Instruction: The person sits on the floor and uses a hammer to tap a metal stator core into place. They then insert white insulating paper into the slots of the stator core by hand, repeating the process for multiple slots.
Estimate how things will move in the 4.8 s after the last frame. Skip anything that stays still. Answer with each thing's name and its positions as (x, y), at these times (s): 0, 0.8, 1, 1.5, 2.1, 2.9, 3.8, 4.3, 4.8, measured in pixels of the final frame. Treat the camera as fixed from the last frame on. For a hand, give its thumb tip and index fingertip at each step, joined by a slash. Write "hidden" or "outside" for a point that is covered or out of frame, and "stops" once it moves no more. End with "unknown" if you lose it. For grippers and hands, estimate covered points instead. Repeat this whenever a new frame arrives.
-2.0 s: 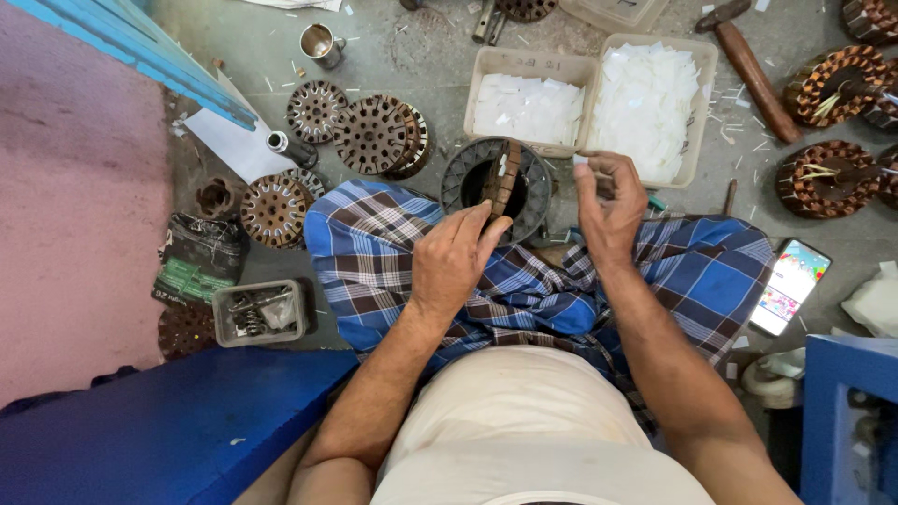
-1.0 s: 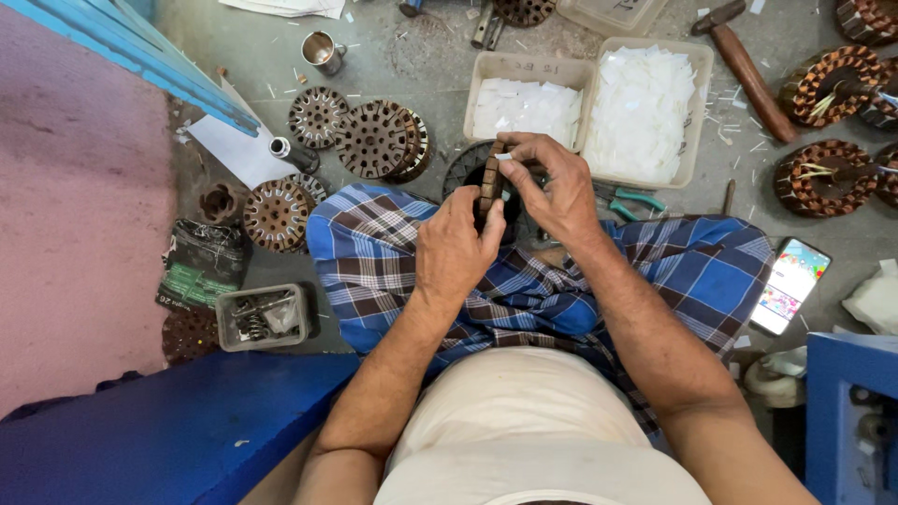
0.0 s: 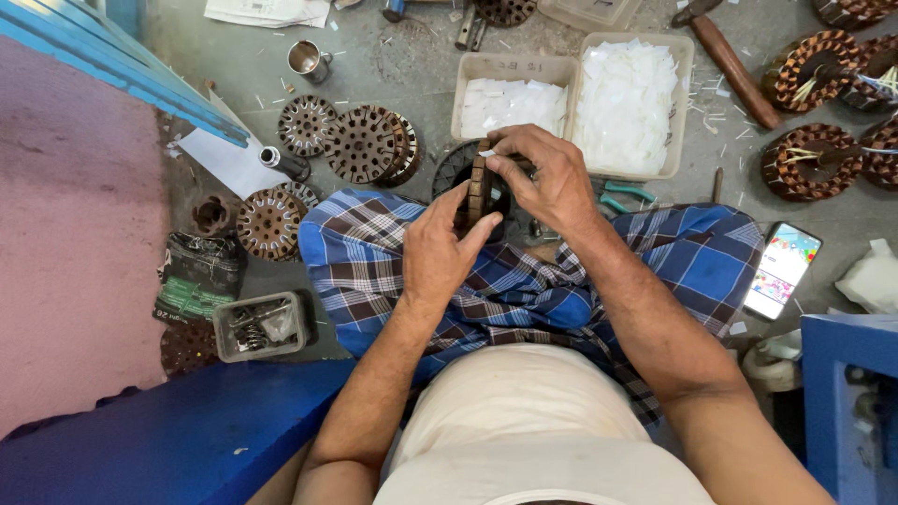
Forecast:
brown slotted stator core: (477, 182) (479, 189) (479, 192) (484, 184) (482, 185) (482, 178) (483, 188) (485, 189) (495, 190)
small white insulating paper piece: (487, 153) (484, 153) (488, 156) (498, 157) (515, 172) (511, 254) (495, 182) (501, 179) (506, 189)
left hand: (498, 214)/(471, 180) (493, 219)/(472, 190) (493, 219)/(472, 189) (495, 221)/(474, 180) (496, 220)/(474, 178) (509, 250)/(506, 247) (470, 193)/(475, 177) (475, 191)/(480, 177) (484, 189)/(486, 176)
right hand: (493, 158)/(499, 151) (493, 156)/(498, 146) (503, 161)/(506, 152) (508, 163)/(512, 155) (522, 178)/(526, 169) (519, 250)/(523, 244) (502, 183)/(501, 176) (507, 185)/(509, 163) (510, 187)/(513, 179)

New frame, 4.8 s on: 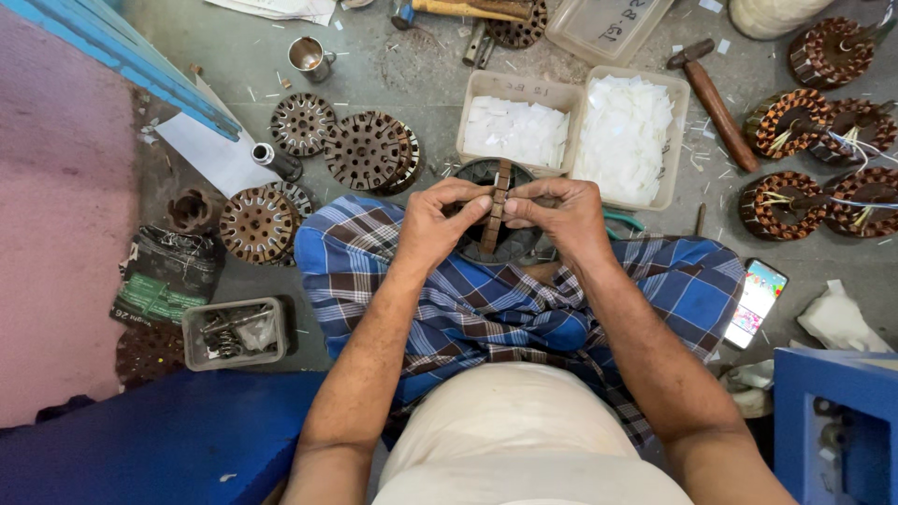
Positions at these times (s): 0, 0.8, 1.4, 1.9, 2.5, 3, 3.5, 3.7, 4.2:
brown slotted stator core: (497, 205) (493, 205) (502, 209) (498, 192) (488, 182) stops
small white insulating paper piece: (505, 205) (502, 205) (506, 186) (502, 175) (495, 158) stops
small white insulating paper piece: hidden hidden hidden hidden (619, 135) (521, 258) (517, 261) (510, 272) (497, 200)
left hand: (486, 203)/(489, 191) (495, 222)/(484, 196) (487, 241)/(472, 212) (483, 234)/(469, 209) (458, 222)/(454, 207) (510, 261)/(514, 254) (511, 263)/(511, 255) (503, 267)/(502, 261) (488, 220)/(465, 197)
right hand: (511, 203)/(512, 196) (502, 208)/(507, 195) (611, 159)/(621, 143) (605, 161)/(607, 148) (616, 140)/(619, 129) (533, 257)/(533, 237) (526, 262)/(528, 256) (517, 274)/(516, 257) (511, 211)/(511, 196)

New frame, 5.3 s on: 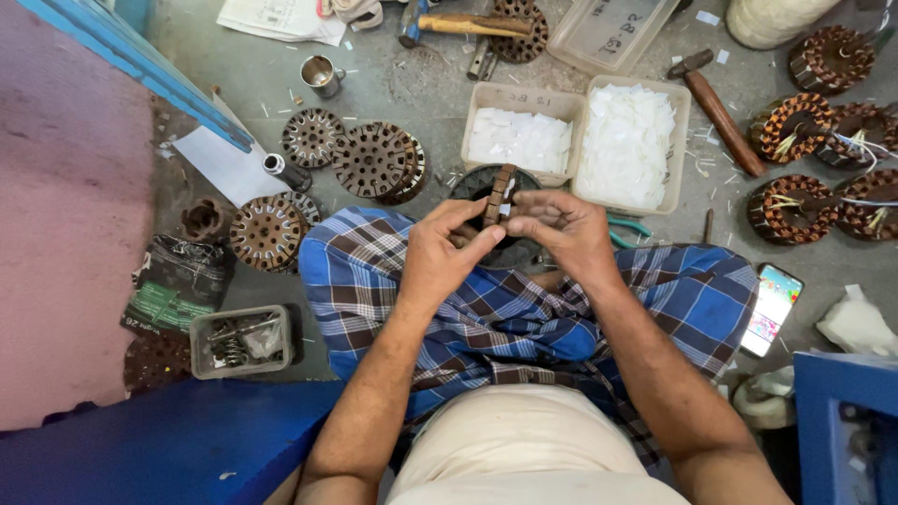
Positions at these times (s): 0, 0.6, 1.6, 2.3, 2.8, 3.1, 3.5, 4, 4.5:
small white insulating paper piece: (505, 210) (509, 220) (510, 190) (509, 189) hidden hidden hidden hidden (511, 199)
small white insulating paper piece: hidden hidden hidden hidden (630, 165) (597, 205) (531, 278) (516, 296) (506, 215)
left hand: (500, 232)/(487, 199) (504, 239)/(491, 207) (506, 238)/(490, 216) (500, 239)/(483, 216) (474, 222)/(470, 207) (499, 238)/(495, 226) (522, 282)/(519, 272) (512, 289)/(510, 287) (501, 231)/(489, 208)
right hand: (517, 219)/(518, 197) (514, 216)/(515, 206) (594, 180)/(601, 167) (611, 184)/(617, 182) (632, 171)/(637, 163) (601, 196)/(605, 182) (538, 286)/(541, 276) (525, 315)/(525, 290) (514, 221)/(518, 208)

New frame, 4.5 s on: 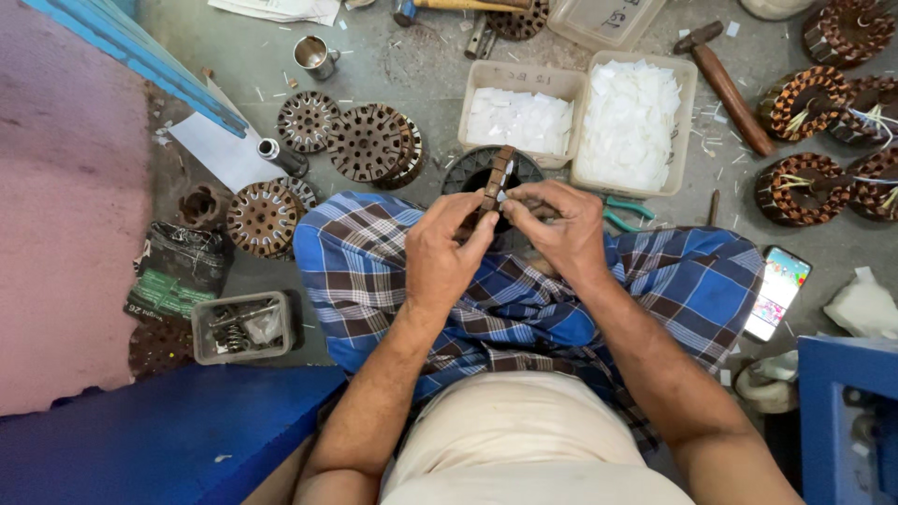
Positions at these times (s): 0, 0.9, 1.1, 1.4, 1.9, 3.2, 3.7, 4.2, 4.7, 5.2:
small white insulating paper piece: hidden hidden hidden hidden hidden hidden (631, 138) (532, 250) (517, 260) (503, 193)
left hand: (495, 215)/(483, 190) (495, 219)/(483, 188) (494, 220)/(482, 190) (491, 226)/(485, 197) (487, 224)/(477, 198) (494, 218)/(475, 194) (460, 205)/(454, 188) (526, 256)/(523, 245) (512, 258)/(511, 258) (490, 219)/(478, 181)
right hand: (509, 204)/(513, 190) (516, 212)/(517, 186) (514, 207)/(513, 196) (506, 206)/(508, 197) (501, 215)/(500, 195) (617, 150)/(627, 146) (633, 143)/(636, 126) (538, 257)/(539, 242) (521, 279)/(523, 249) (509, 205)/(515, 189)

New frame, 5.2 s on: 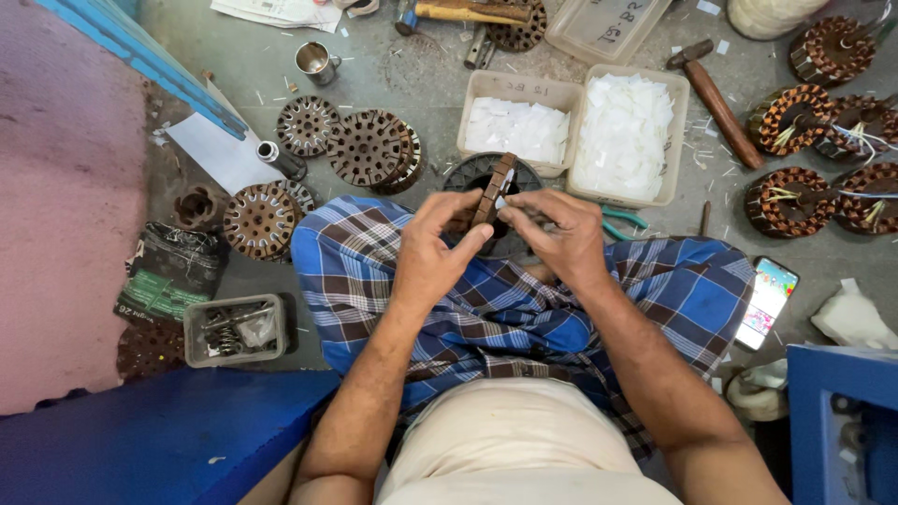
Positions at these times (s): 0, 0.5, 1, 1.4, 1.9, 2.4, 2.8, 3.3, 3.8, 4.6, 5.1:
brown slotted stator core: (494, 194) (493, 192) (495, 194) (495, 194) (491, 197) (481, 193) (492, 197) (490, 193) (488, 194) (479, 189) (472, 190)
small white insulating paper piece: (511, 174) hidden hidden hidden hidden (492, 165) (511, 178) (510, 173) (505, 176) hidden hidden
small white insulating paper piece: (505, 187) hidden hidden hidden hidden (482, 173) (503, 186) (502, 181) (498, 185) hidden hidden
small white insulating paper piece: hidden hidden hidden hidden hidden hidden hidden (623, 154) (533, 212) (489, 185) hidden
left hand: (488, 228)/(477, 191) (488, 230)/(483, 200) (490, 232)/(485, 198) (488, 236)/(483, 203) (481, 238)/(476, 204) (476, 224)/(460, 184) (489, 217)/(475, 183) (489, 229)/(472, 203) (492, 218)/(462, 202) (480, 198)/(464, 209) (477, 194)/(458, 211)
right hand: (507, 215)/(513, 200) (507, 210)/(507, 194) (514, 210)/(513, 199) (504, 211)/(505, 203) (501, 222)/(502, 206) (570, 182)/(577, 164) (600, 177)/(610, 163) (619, 158)/(626, 152) (549, 221)/(553, 214) (499, 177)/(487, 150) (489, 190)/(482, 161)

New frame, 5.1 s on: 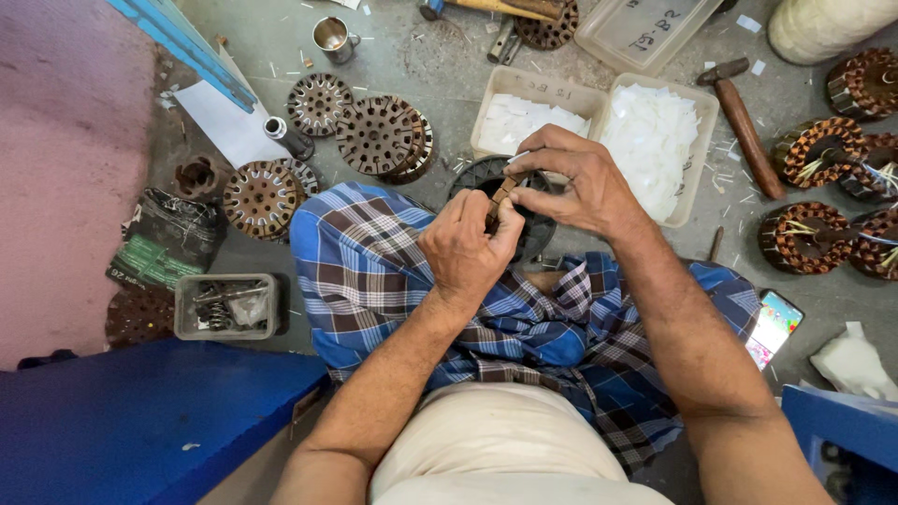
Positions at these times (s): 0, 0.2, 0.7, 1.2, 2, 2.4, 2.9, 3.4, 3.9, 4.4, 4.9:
brown slotted stator core: (502, 196) (506, 195) (525, 197) stops
small white insulating paper piece: hidden hidden hidden hidden (550, 289) (549, 284) (533, 289) (530, 208) (528, 213) stops
left hand: (507, 201)/(486, 217) (512, 206)/(491, 215) (516, 238)/(508, 239) (509, 251)/(507, 254) (537, 289)/(542, 279) (541, 290)/(542, 280) (530, 281)/(520, 281) (522, 236)/(512, 203) stops
right hand: (519, 198)/(515, 168) (522, 197)/(519, 166) (572, 254)/(573, 236) (542, 302)/(539, 285) (557, 296)/(557, 280) (557, 289)/(557, 277) (539, 305)/(539, 277) (537, 218)/(541, 205) (538, 219)/(542, 204) (537, 225)/(545, 203) (537, 216)/(540, 210)

